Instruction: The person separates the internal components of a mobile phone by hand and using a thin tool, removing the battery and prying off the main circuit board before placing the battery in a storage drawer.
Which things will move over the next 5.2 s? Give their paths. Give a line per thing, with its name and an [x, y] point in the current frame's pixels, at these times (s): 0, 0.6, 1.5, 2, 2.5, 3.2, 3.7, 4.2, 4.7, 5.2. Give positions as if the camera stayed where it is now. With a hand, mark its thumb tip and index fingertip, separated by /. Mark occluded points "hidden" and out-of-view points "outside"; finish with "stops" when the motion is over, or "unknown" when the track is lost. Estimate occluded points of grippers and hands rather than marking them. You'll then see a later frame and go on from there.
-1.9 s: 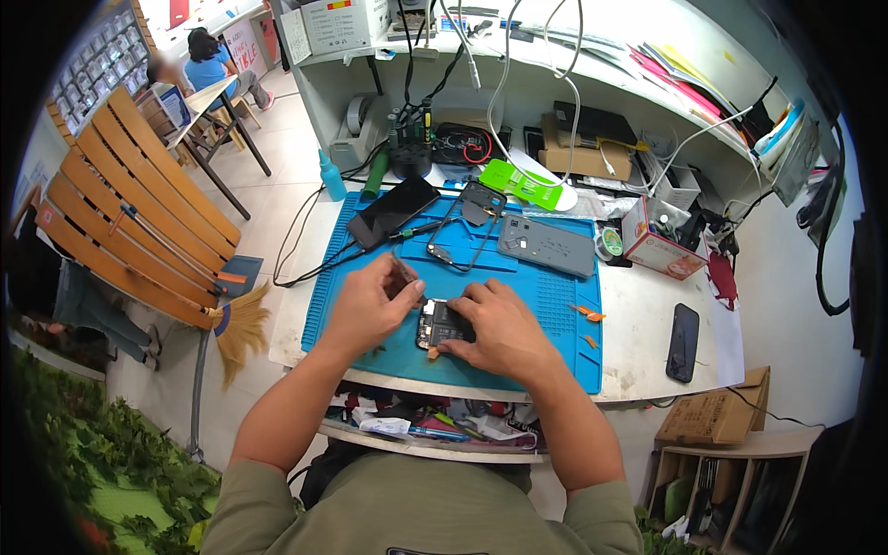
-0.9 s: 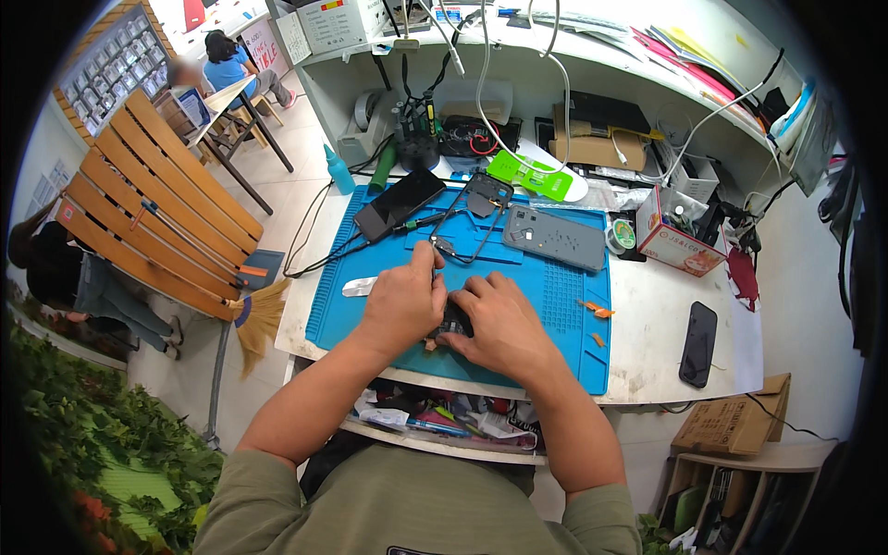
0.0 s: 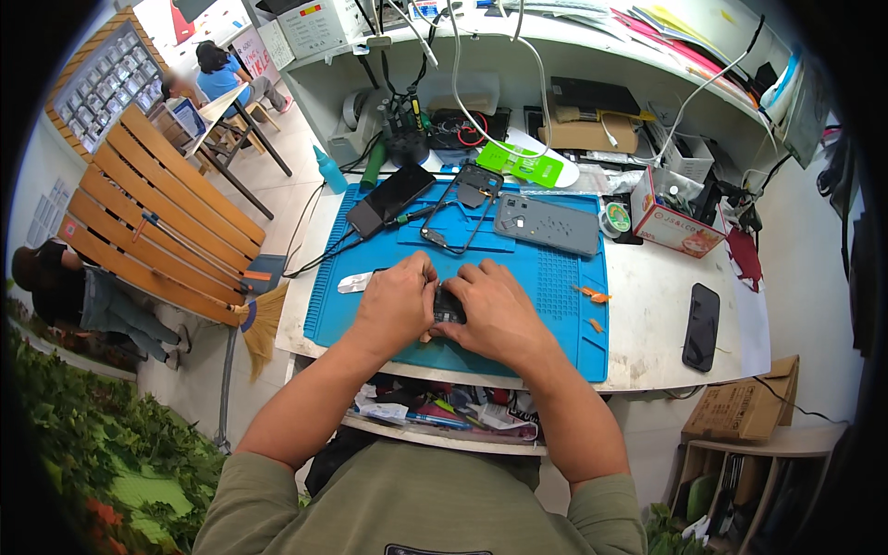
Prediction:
opened phone chassis: [451, 309] [450, 311] [461, 313] [462, 314] [465, 315] [468, 315] [469, 315] [471, 315] [474, 317] [465, 322]
left hand: [432, 281]/[423, 274] [428, 276]/[417, 277] [432, 254]/[416, 263] [424, 261]/[411, 274] [432, 268]/[416, 279] [430, 264]/[417, 272] [408, 255]/[405, 269] [417, 264]/[411, 274] [409, 254]/[409, 270] [411, 256]/[409, 271]
right hand: [440, 332]/[453, 293] [444, 321]/[457, 292] [472, 295]/[466, 285] [468, 293]/[465, 285] [463, 285]/[465, 281] [469, 287]/[468, 285] [468, 286]/[467, 283] [469, 285]/[468, 284] [463, 290]/[458, 286] [456, 292]/[449, 282]

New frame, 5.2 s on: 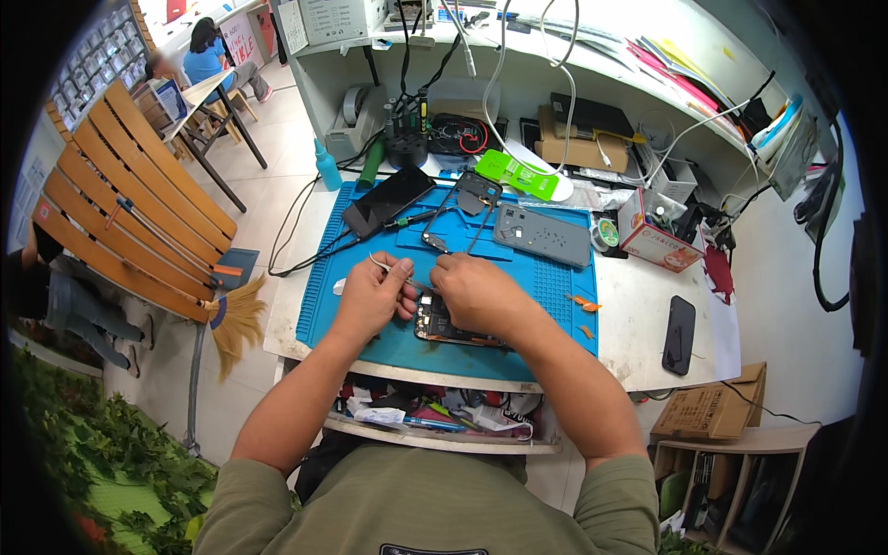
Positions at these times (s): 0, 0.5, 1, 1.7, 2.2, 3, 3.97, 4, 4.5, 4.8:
thin metal tweezers: [402, 277] [407, 276] [413, 273] [402, 280] [405, 278] [414, 285] [416, 288] [416, 289] [423, 288] [425, 288]
opened phone chassis: [461, 327] [469, 329] [472, 327] [472, 327] [474, 327] stops
left hand: [411, 260]/[407, 275] [431, 274]/[422, 264] [428, 273]/[421, 261] [422, 272]/[413, 273] [414, 264]/[406, 272] [409, 276]/[402, 280] [404, 287]/[411, 284] [403, 287]/[412, 283] [407, 286]/[419, 281] [411, 286]/[420, 282]

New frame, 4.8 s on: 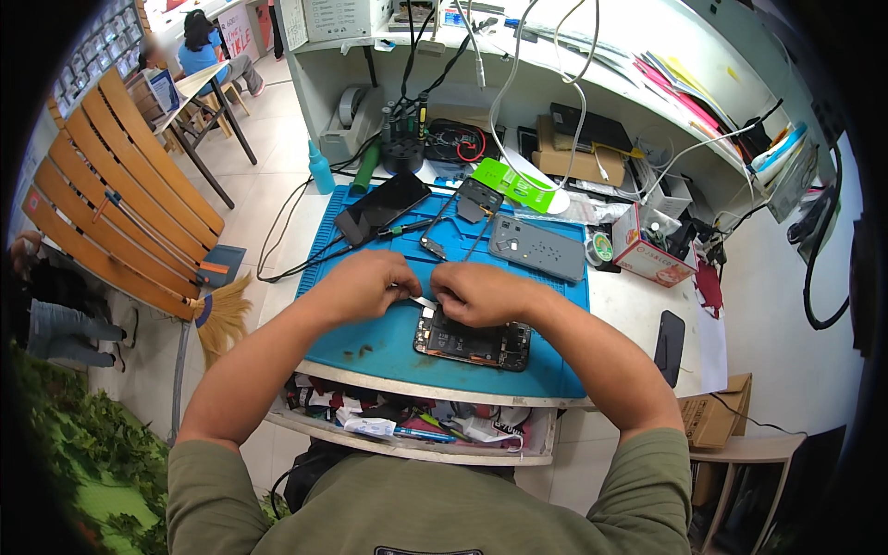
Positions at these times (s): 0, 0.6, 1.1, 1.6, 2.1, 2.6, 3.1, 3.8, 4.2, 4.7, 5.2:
black phone battery: [462, 339] [452, 325] [446, 328] [447, 330] [447, 329] [446, 331] [468, 333] [473, 334] [473, 333] [474, 329] [486, 297]
left hand: [404, 296]/[413, 292] [405, 302]/[413, 298] [402, 308]/[410, 301] [406, 304]/[417, 300] [409, 311]/[418, 305] [408, 314]/[420, 309] [413, 319]/[423, 313] [414, 319]/[423, 314] [418, 317]/[423, 311] [392, 299]/[398, 291] [432, 300]/[451, 281]
right hand: [447, 304]/[443, 296] [446, 353]/[453, 309] [441, 356]/[453, 310] [441, 356]/[452, 309] [442, 357]/[452, 308] [443, 357]/[453, 310] [449, 338]/[452, 307] [469, 315]/[460, 308] [467, 315]/[457, 307] [458, 311]/[457, 304] [466, 260]/[457, 257]

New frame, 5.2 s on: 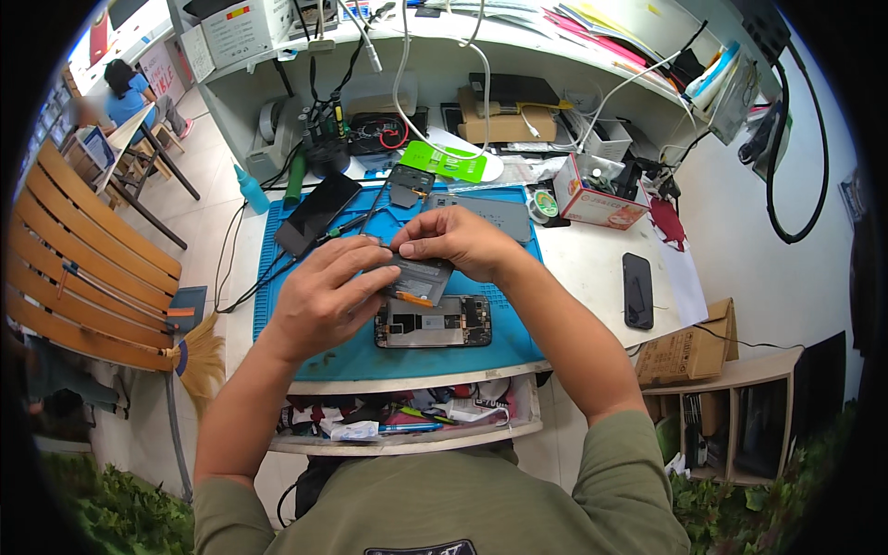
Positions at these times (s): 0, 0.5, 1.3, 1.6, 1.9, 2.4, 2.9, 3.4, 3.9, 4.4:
black phone battery: [418, 279] [382, 242] [389, 243] [389, 250] [390, 255] [400, 262] [384, 273] [437, 296] [428, 292] [506, 266]
left hand: [377, 293]/[389, 271] [377, 254]/[371, 238] [379, 261]/[374, 236] [382, 273]/[375, 243] [382, 268]/[376, 247] [390, 272]/[384, 257] [374, 285]/[368, 264] [413, 298]/[397, 263] [387, 290]/[390, 272] [313, 412]/[327, 402]
right hand: [403, 246]/[395, 245] [406, 254]/[405, 239] [409, 240]/[411, 239] [418, 241]/[416, 239] [413, 245]/[417, 246] [427, 224]/[428, 245] [410, 287]/[412, 275] [449, 286]/[436, 276] [444, 282]/[430, 277] [527, 255]/[506, 236]

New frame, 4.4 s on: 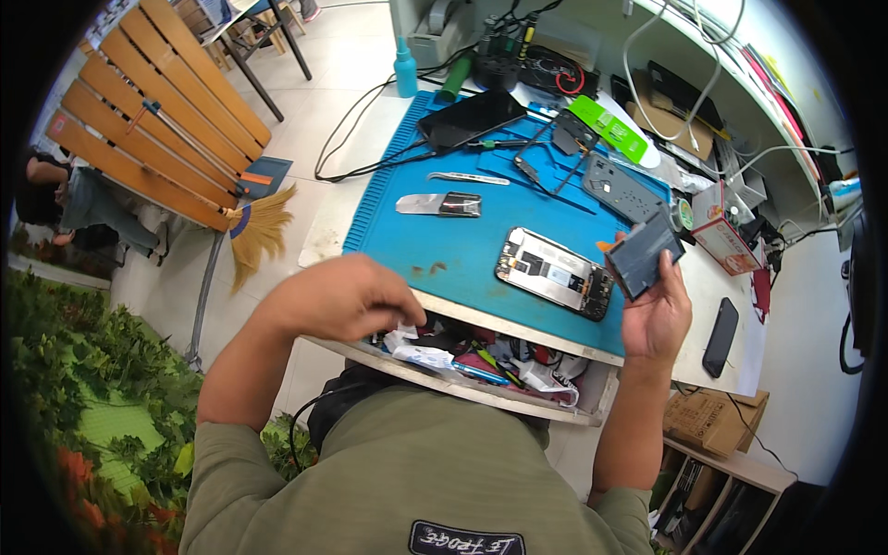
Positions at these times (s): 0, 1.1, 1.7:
black phone battery: [644, 255] [557, 244] [554, 245]
small white wipe: [407, 329] [534, 260] [536, 244]
left hand: [394, 321]/[414, 315] [524, 302]/[541, 258] [514, 273]/[534, 249]
right hand: [669, 254]/[654, 227] [587, 242]/[560, 223] [592, 243]/[557, 222]

